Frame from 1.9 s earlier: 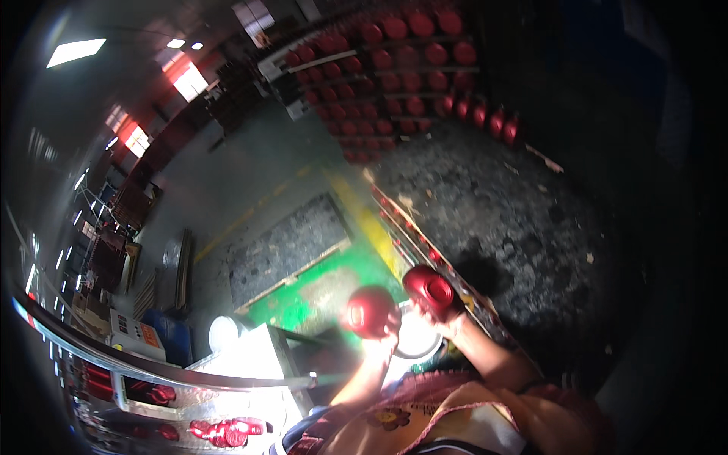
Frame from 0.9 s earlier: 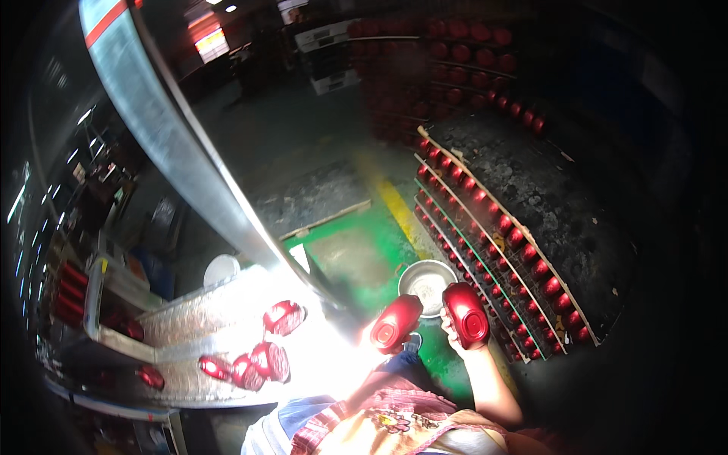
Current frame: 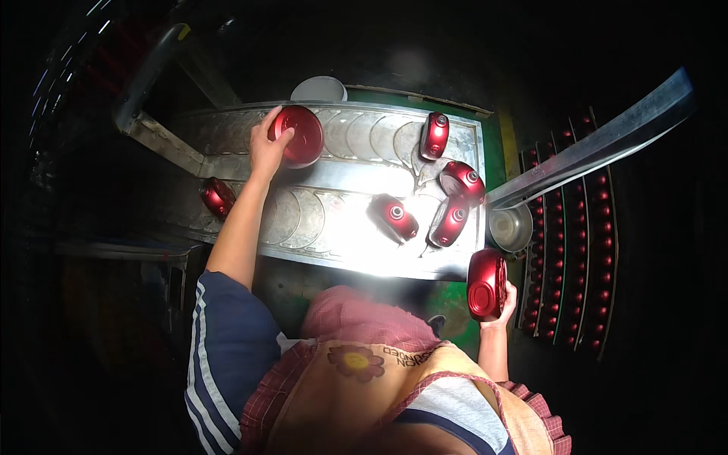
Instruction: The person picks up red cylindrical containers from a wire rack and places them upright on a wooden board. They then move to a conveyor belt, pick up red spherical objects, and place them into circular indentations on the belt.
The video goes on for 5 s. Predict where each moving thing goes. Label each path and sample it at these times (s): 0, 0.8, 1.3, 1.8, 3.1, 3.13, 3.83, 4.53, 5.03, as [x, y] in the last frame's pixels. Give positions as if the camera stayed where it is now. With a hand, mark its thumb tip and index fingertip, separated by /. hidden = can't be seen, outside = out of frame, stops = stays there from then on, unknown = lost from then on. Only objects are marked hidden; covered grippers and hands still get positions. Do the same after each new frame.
red round flat bottle: [297, 135] [255, 114] [255, 114] [255, 114] hidden hidden hidden hidden hidden
red round flat bottle: [487, 284] [321, 114] [290, 120] [290, 120] hidden hidden hidden hidden hidden
left hand: [290, 132]/[279, 111] [266, 141]/[263, 126] [388, 209]/[395, 202] [503, 317]/[514, 311] [526, 159]/[526, 159] [519, 159]/[519, 158] [464, 115]/[465, 115] [441, 83]/[438, 85] [452, 56]/[451, 56]
right hand: [508, 281]/[499, 263] [321, 134]/[316, 112] [385, 210]/[385, 185] [503, 302]/[507, 282] [605, 211]/[603, 204] [603, 207]/[601, 199] [562, 111]/[559, 104] [537, 63]/[532, 58] [554, 67]/[554, 65]

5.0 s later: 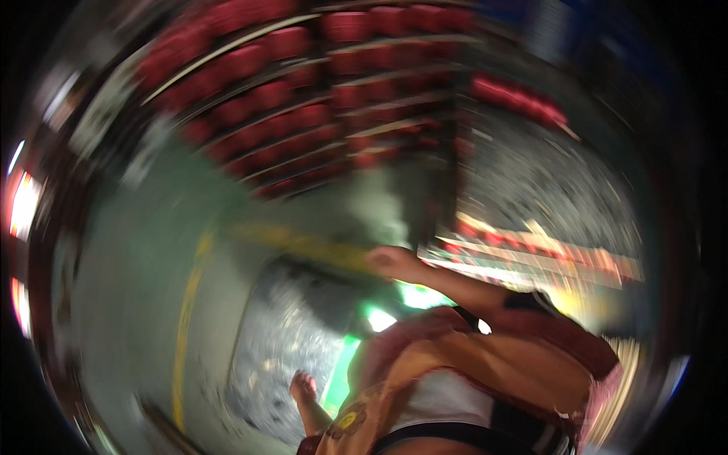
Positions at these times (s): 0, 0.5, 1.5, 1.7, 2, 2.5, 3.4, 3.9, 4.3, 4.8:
red round flat bottle: hidden [485, 83] [485, 83] [483, 92] hidden hidden hidden hidden [516, 178] [516, 178]
red round flat bottle: hidden [507, 90] [507, 90] [507, 91] [507, 91] [532, 147] [545, 198] stops
red round flat bottle: hidden [542, 106] [542, 106] [541, 105] [542, 107] [567, 192] [567, 205] stops
red round flat bottle: hidden [555, 113] [555, 113] [560, 125] [560, 131] [580, 224] [578, 237] [579, 217] [581, 216] [578, 210]
left hand: [298, 373]/[296, 371] [344, 217]/[342, 218] [484, 62]/[482, 59] [501, 81]/[499, 75] [507, 89]/[504, 82] [535, 141]/[534, 134] [547, 171]/[543, 167] [543, 170]/[544, 163] [526, 103]/[523, 81] [525, 102]/[524, 83]
right hand: [379, 274]/[368, 263] [522, 264]/[524, 252] [548, 91]/[548, 87] [542, 100]/[540, 94] [545, 105]/[543, 100] [581, 193]/[579, 186] [580, 211]/[578, 204] [588, 199]/[590, 191] [584, 214]/[597, 198] [577, 216]/[582, 199]

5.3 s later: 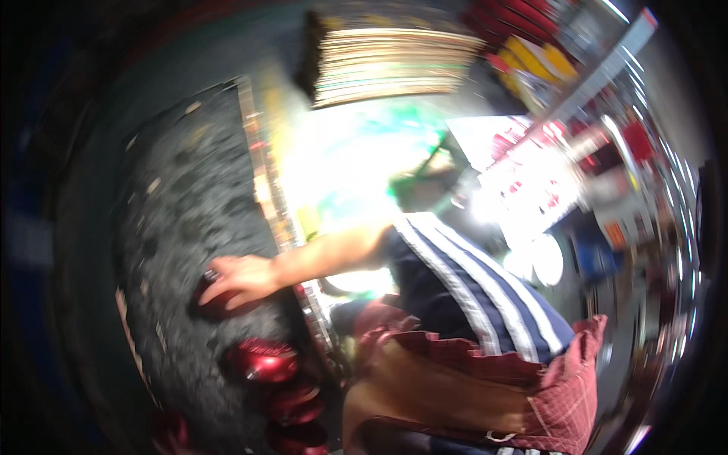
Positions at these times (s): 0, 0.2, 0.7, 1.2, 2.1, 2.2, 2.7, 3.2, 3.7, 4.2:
red round flat bottle: [171, 432] [198, 412] [341, 287] [379, 258] [472, 249] [499, 250] [562, 259] [580, 187] [534, 132] [550, 134]
red round flat bottle: [222, 293] [275, 270] [394, 230] [379, 208] [539, 261] [557, 271] [567, 288] [584, 258] [580, 165] [546, 138]
left hand: [166, 428]/[149, 426] [217, 401]/[194, 390] [394, 269]/[384, 246] [427, 242]/[420, 224] [477, 235]/[473, 224] [500, 237]/[497, 228] [560, 237]/[558, 242] [576, 172]/[568, 170] [525, 137]/[527, 124] [543, 142]/[541, 131]
right hand: [237, 310]/[207, 302] [277, 276]/[261, 239] [420, 207]/[398, 201] [395, 195]/[375, 199] [557, 255]/[549, 242] [575, 271]/[569, 257] [581, 287]/[576, 277] [597, 255]/[592, 247] [592, 163]/[593, 157] [545, 143]/[547, 134]

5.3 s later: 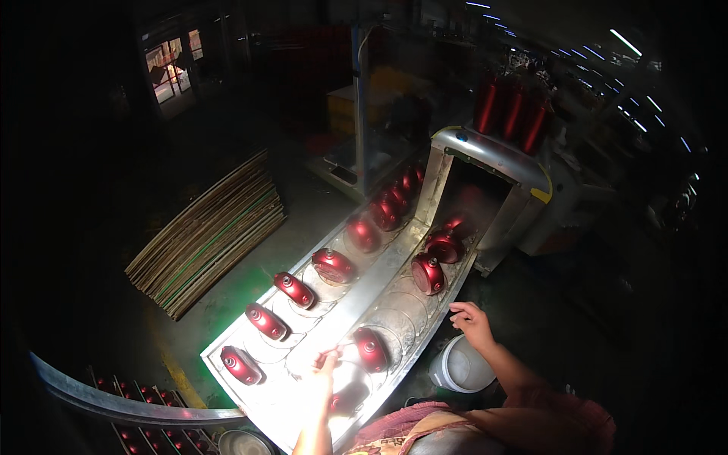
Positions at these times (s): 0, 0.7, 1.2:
left hand: [333, 352]/[334, 346] outside unknown
right hand: [450, 319]/[447, 307] [389, 448]/[379, 441] outside

